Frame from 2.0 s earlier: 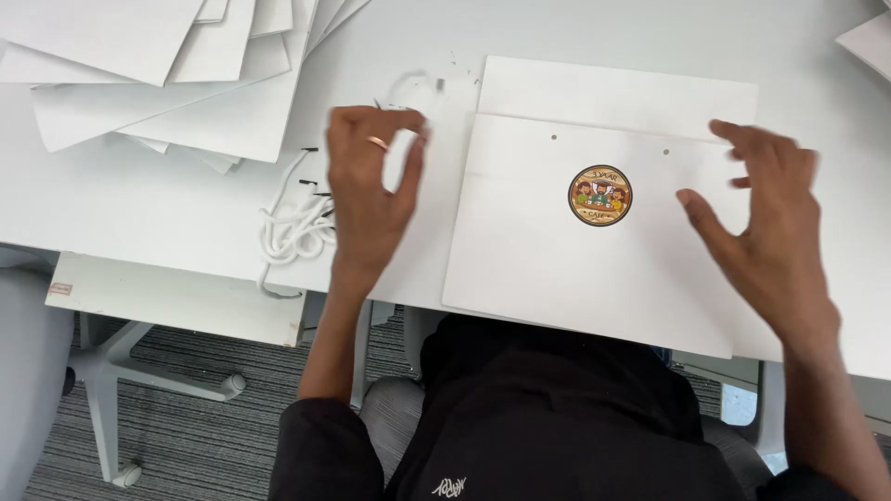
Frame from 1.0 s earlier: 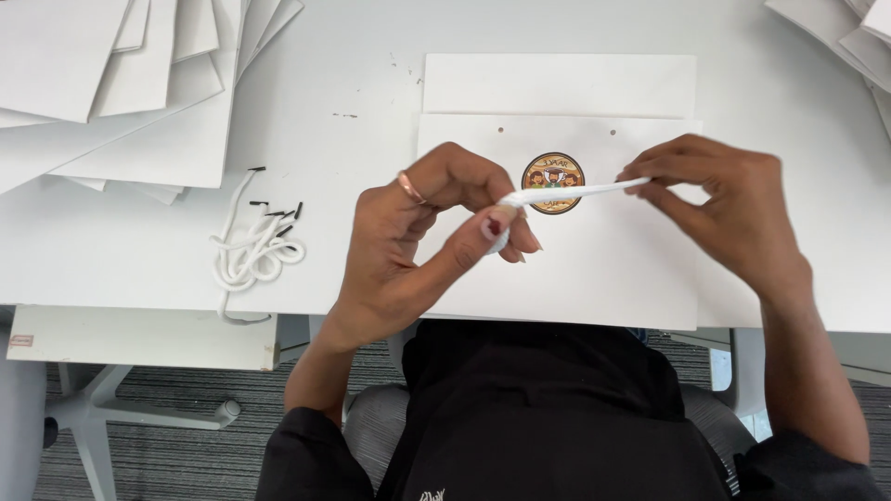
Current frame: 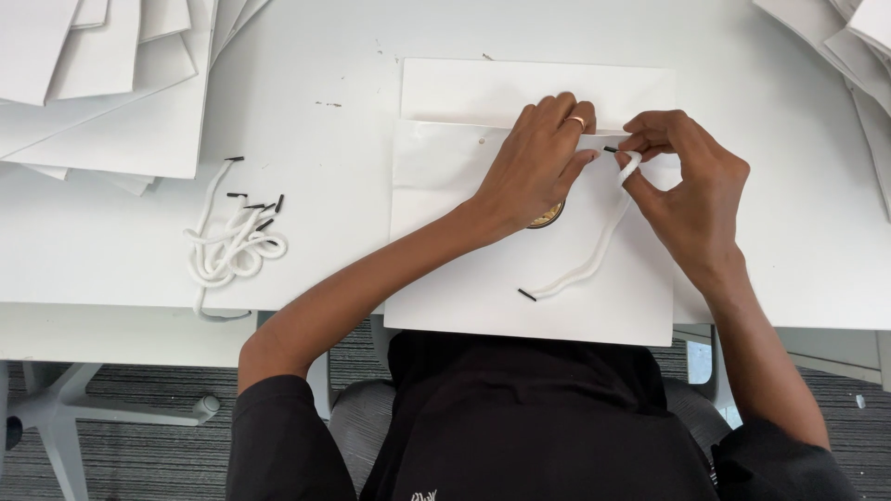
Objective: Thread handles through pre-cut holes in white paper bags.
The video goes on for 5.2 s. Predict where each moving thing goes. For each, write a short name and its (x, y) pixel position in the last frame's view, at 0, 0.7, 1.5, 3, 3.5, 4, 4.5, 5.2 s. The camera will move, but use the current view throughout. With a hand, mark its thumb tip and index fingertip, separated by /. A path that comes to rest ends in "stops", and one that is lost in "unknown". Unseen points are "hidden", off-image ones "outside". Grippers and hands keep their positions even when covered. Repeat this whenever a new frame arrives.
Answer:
white paper bag with round logo: (533, 202) (520, 245) (530, 246) (547, 245) stops
white cord handle with black tips: (604, 244) (605, 272) (624, 254) (642, 254) (641, 259) (628, 232) (630, 238) (629, 229)
left hand: (592, 157)/(585, 136) (559, 185)/(577, 178) (541, 165)/(524, 166) (486, 188)/(487, 188) (486, 188)/(488, 189) (494, 195)/(499, 197) stops
right hand: (621, 156)/(633, 137) (590, 199)/(594, 180) (654, 205)/(642, 185) (556, 310)/(558, 295) (551, 310)/(560, 306) (512, 221)/(514, 208) (510, 229)/(509, 211) (507, 226)/(518, 208)

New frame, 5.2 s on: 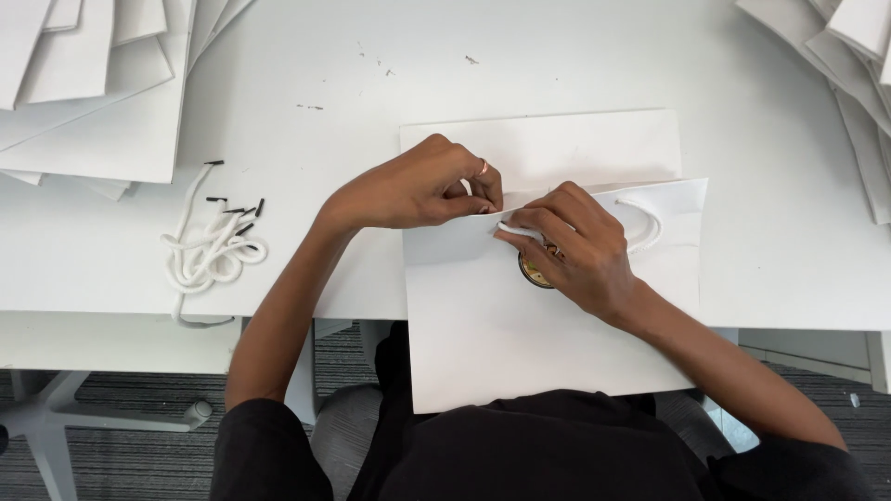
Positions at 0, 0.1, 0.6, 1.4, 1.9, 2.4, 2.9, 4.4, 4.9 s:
white paper bag with round logo: (548, 259) (550, 256) (557, 248) (545, 254) (546, 259) (552, 269) (552, 269) (567, 242) (563, 239)
white cord handle with black tips: (629, 248) (629, 246) (566, 264) (544, 243) (546, 248) (646, 273) stops
white cord handle with black tips: hidden hidden hidden (179, 240) (299, 84) (402, 22) (544, 85) (569, 181) (566, 182)
white cord handle with black tips: hidden hidden hidden hidden (317, 141) (308, 129) hidden (428, 105) (428, 105)
left hand: (489, 208)/(493, 207) (487, 202)/(485, 203) (482, 186)/(480, 190) (183, 249)/(149, 243) (270, 90)/(267, 60) (383, 47)/(384, 49) (508, 94)/(500, 82) (561, 277)/(622, 260) (583, 302)/(622, 262)
right hand: (504, 238)/(515, 221) (502, 235)/(515, 222) (534, 228)/(542, 227) (519, 231)/(518, 220) (514, 241)/(518, 226) (510, 181)/(517, 103) (624, 87)/(628, 82) (651, 216)/(635, 214) (652, 216)/(636, 218)

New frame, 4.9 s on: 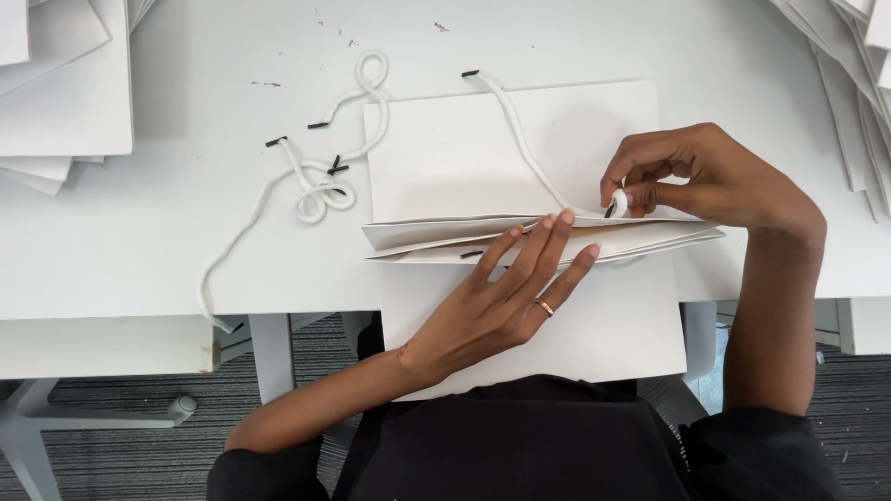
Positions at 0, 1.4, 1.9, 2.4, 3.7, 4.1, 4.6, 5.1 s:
white paper bag with round logo: (529, 237) (524, 233) (528, 230) (524, 229) (517, 231) (516, 227) stops
white cord handle with black tips: (533, 164) (532, 158) (551, 180) (541, 175) (532, 160) stops
left hand: (555, 292)/(593, 251) (547, 277)/(589, 244) (554, 292)/(583, 257) (551, 286)/(583, 255) (549, 281)/(584, 251) (550, 277)/(583, 247) (547, 276)/(583, 248) (543, 273)/(579, 243)
right hand: (622, 198)/(606, 201) (633, 210)/(616, 182) (623, 175)/(629, 161) (626, 201)/(606, 197) (634, 224)/(606, 197) (648, 222)/(631, 203) (633, 247)/(643, 220) (658, 250)/(663, 224)

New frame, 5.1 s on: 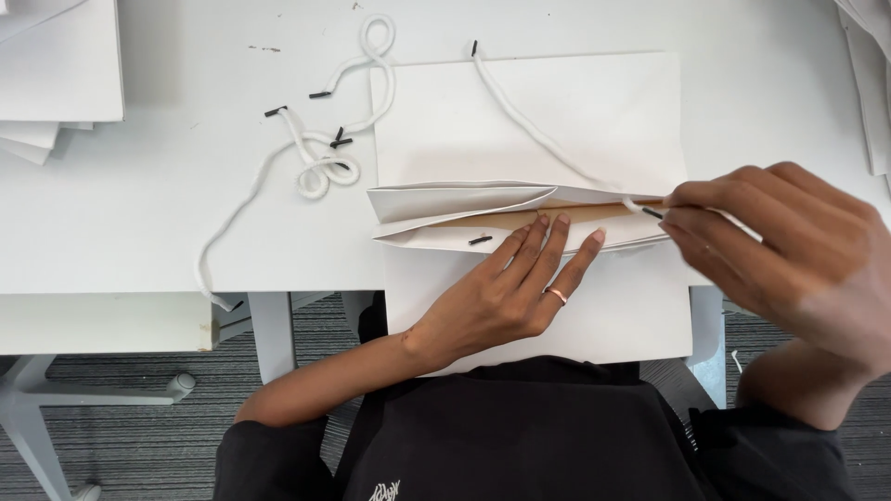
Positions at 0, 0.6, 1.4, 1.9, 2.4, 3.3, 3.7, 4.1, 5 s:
white paper bag with round logo: (532, 213) (532, 212) (551, 212) (549, 222) (545, 219) (547, 217) (549, 214) (551, 220) (565, 213)
white cord handle with black tips: (550, 145) (612, 140) (523, 120) (494, 165) (487, 207) (488, 210) (495, 193) (547, 83) (547, 83)
left hand: (557, 264)/(597, 234) (556, 267)/(595, 237) (505, 247)/(554, 230) (464, 230)/(467, 202) (451, 245)/(461, 225) (455, 252)/(468, 223) (467, 231)/(461, 209) (442, 213)/(466, 172) (465, 171)/(457, 107)
right hand: (679, 245)/(686, 218) (668, 164)/(657, 149) (532, 127)/(547, 122) (502, 179)/(495, 165) (506, 206)/(484, 209) (500, 211)/(493, 207) (508, 179)/(514, 200) (590, 107)/(590, 74) (692, 147)/(687, 130)

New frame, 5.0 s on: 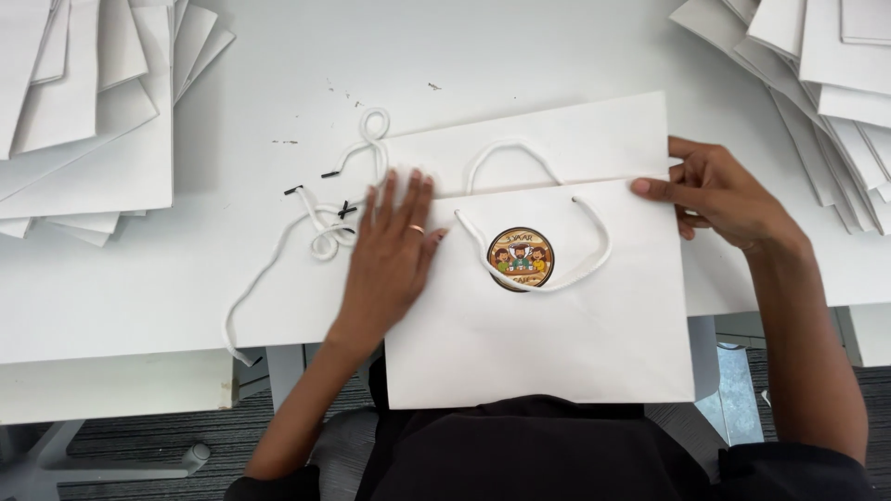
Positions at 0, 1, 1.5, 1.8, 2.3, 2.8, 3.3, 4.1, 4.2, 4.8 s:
white paper bag with round logo: (536, 253) (643, 123) hidden hidden hidden hidden hidden hidden hidden hidden
white paper bag with round logo: (18, 67) (18, 67) (18, 67) (18, 67) (18, 67) (18, 67) (18, 67) outside outside (374, 66)
white cord handle with black tips: (376, 142) (376, 142) (376, 142) (376, 142) (376, 142) (323, 126) (359, 201) (380, 202) (382, 202) (542, 280)
white cord handle with black tips: (331, 238) (331, 238) (331, 238) (331, 238) (293, 205) (211, 129) (214, 152) (238, 157) stops
white cord handle with black tips: (267, 267) (267, 267) (267, 267) (267, 267) (251, 285) (169, 207) (156, 142) (162, 230) stops
left hand: (440, 228)/(425, 176) (444, 257)/(435, 216) (499, 286)/(517, 249) (491, 287)/(497, 239) (389, 248)/(320, 205) (261, 176)/(225, 120) (211, 177)/(208, 142) (24, 156)/outside (26, 154)/(10, 117) (461, 164)/(461, 139)
right hand: (637, 183)/(636, 168) (862, 80)/(824, 49) unknown

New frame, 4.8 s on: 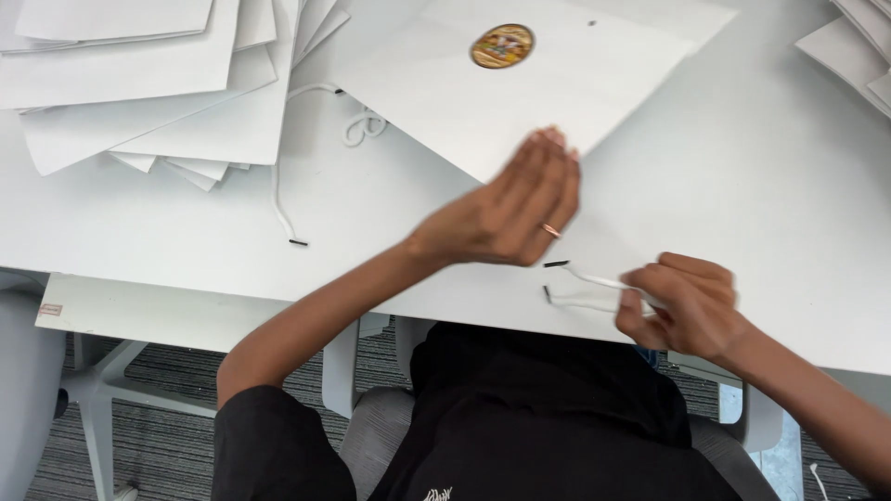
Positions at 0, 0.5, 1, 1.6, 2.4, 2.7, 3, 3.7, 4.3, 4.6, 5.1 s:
white paper bag with round logo: (522, 63) (610, 168) (583, 212) (581, 236) (581, 236) (581, 236) (581, 236) (581, 236) (581, 236) (584, 229) (574, 226)
white cord handle with black tips: (633, 292) (802, 232) (701, 221) (693, 231) (606, 243) (581, 223) (600, 225) (645, 211) (631, 244) (633, 238) (622, 262)
left hand: (557, 171)/(565, 148) (637, 319)/(652, 251) (552, 297)/(529, 222) (606, 265)/(630, 235) (593, 230)/(598, 239) (549, 224)/(561, 234) (558, 238)/(566, 241) (537, 239)/(576, 186) (556, 221)/(589, 180) (628, 192)/(643, 158) (640, 193)/(643, 181)
right hand: (629, 280)/(633, 281) (799, 234)/(816, 231) (734, 236)/(727, 227) (784, 193)/(760, 228) (600, 280)/(593, 272) (668, 244)/(664, 236) (712, 219)/(714, 209) (777, 192)/(792, 181) (727, 198)/(734, 188) (683, 185)/(690, 182) (665, 192)/(668, 194)

